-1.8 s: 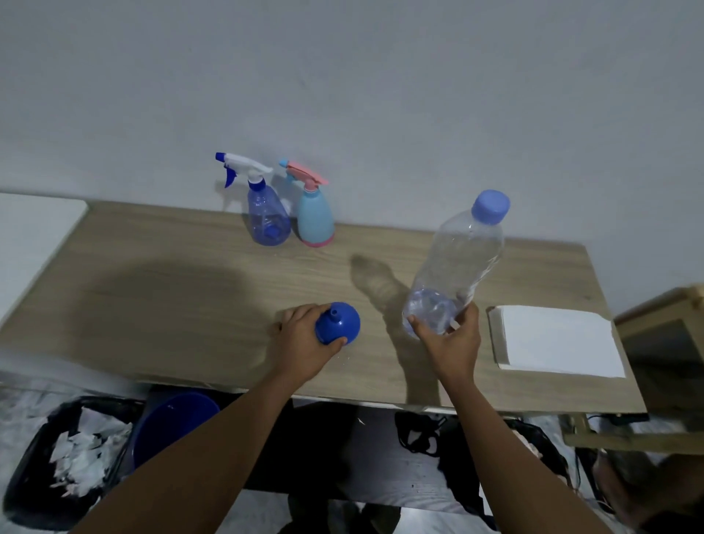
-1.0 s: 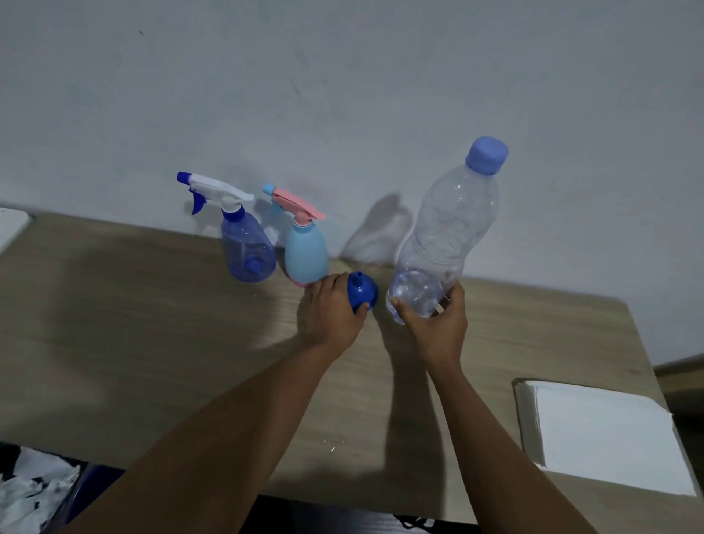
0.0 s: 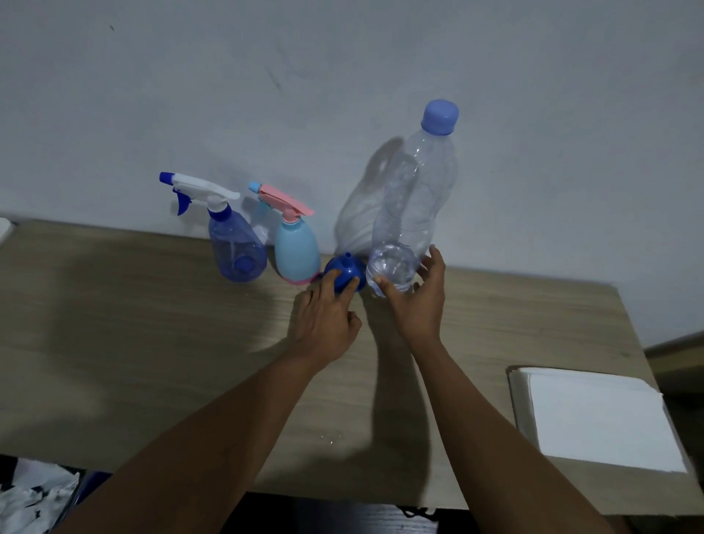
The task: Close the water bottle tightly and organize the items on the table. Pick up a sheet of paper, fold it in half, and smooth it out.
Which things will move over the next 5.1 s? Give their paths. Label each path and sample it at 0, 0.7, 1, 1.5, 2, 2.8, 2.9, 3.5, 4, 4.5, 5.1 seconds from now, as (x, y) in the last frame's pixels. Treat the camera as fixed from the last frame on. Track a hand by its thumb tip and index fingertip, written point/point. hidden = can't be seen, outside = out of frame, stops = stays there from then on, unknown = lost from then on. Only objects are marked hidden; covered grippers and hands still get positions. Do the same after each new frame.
white paper sheet: (601, 418) (601, 418) (601, 418) (601, 418) (625, 424) (626, 428) (623, 426) (639, 438) (675, 427) (569, 424) (269, 388)
left hand: (350, 316)/(350, 280) (523, 408)/(514, 381) (543, 411)/(519, 391) (551, 408)/(537, 397) (554, 392)/(545, 392) (574, 428)/(563, 383) (576, 433)/(579, 389) (583, 425)/(591, 406) (601, 398)/(587, 377) (492, 441)/(498, 427) (197, 415)/(203, 386)
right hand: (375, 277)/(425, 247) (667, 422)/(678, 404) (680, 423)/(689, 406) (666, 407)/(676, 389) (695, 402)/outside (695, 425)/(691, 400) (688, 428)/(683, 405) (694, 432)/outside outside (631, 360)/(639, 356) (330, 377)/(328, 371)

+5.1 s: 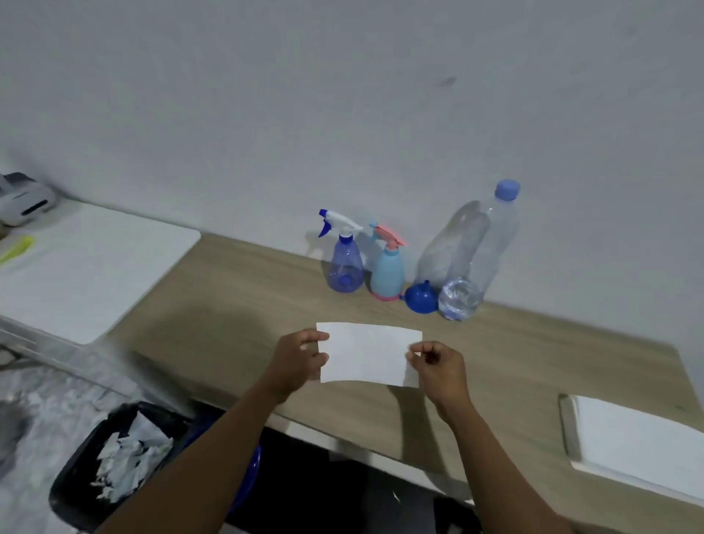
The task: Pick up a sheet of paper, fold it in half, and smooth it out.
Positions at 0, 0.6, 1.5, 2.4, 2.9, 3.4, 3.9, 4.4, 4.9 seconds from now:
white paper sheet: (368, 353) (310, 314) (311, 314) (435, 341) (499, 390) (404, 356) (308, 348) (346, 406) (472, 457)
left hand: (321, 360)/(327, 342) (270, 316)/(280, 294) (295, 317)/(297, 298) (424, 345)/(422, 318) (484, 389)/(483, 359) (387, 357)/(390, 332) (294, 355)/(294, 330) (336, 417)/(329, 380) (459, 464)/(455, 420)
right hand: (409, 357)/(409, 351) (342, 326)/(343, 309) (310, 319)/(322, 300) (438, 349)/(447, 327) (500, 399)/(513, 375) (401, 366)/(416, 345) (309, 356)/(322, 335) (350, 420)/(361, 388) (477, 471)/(485, 436)

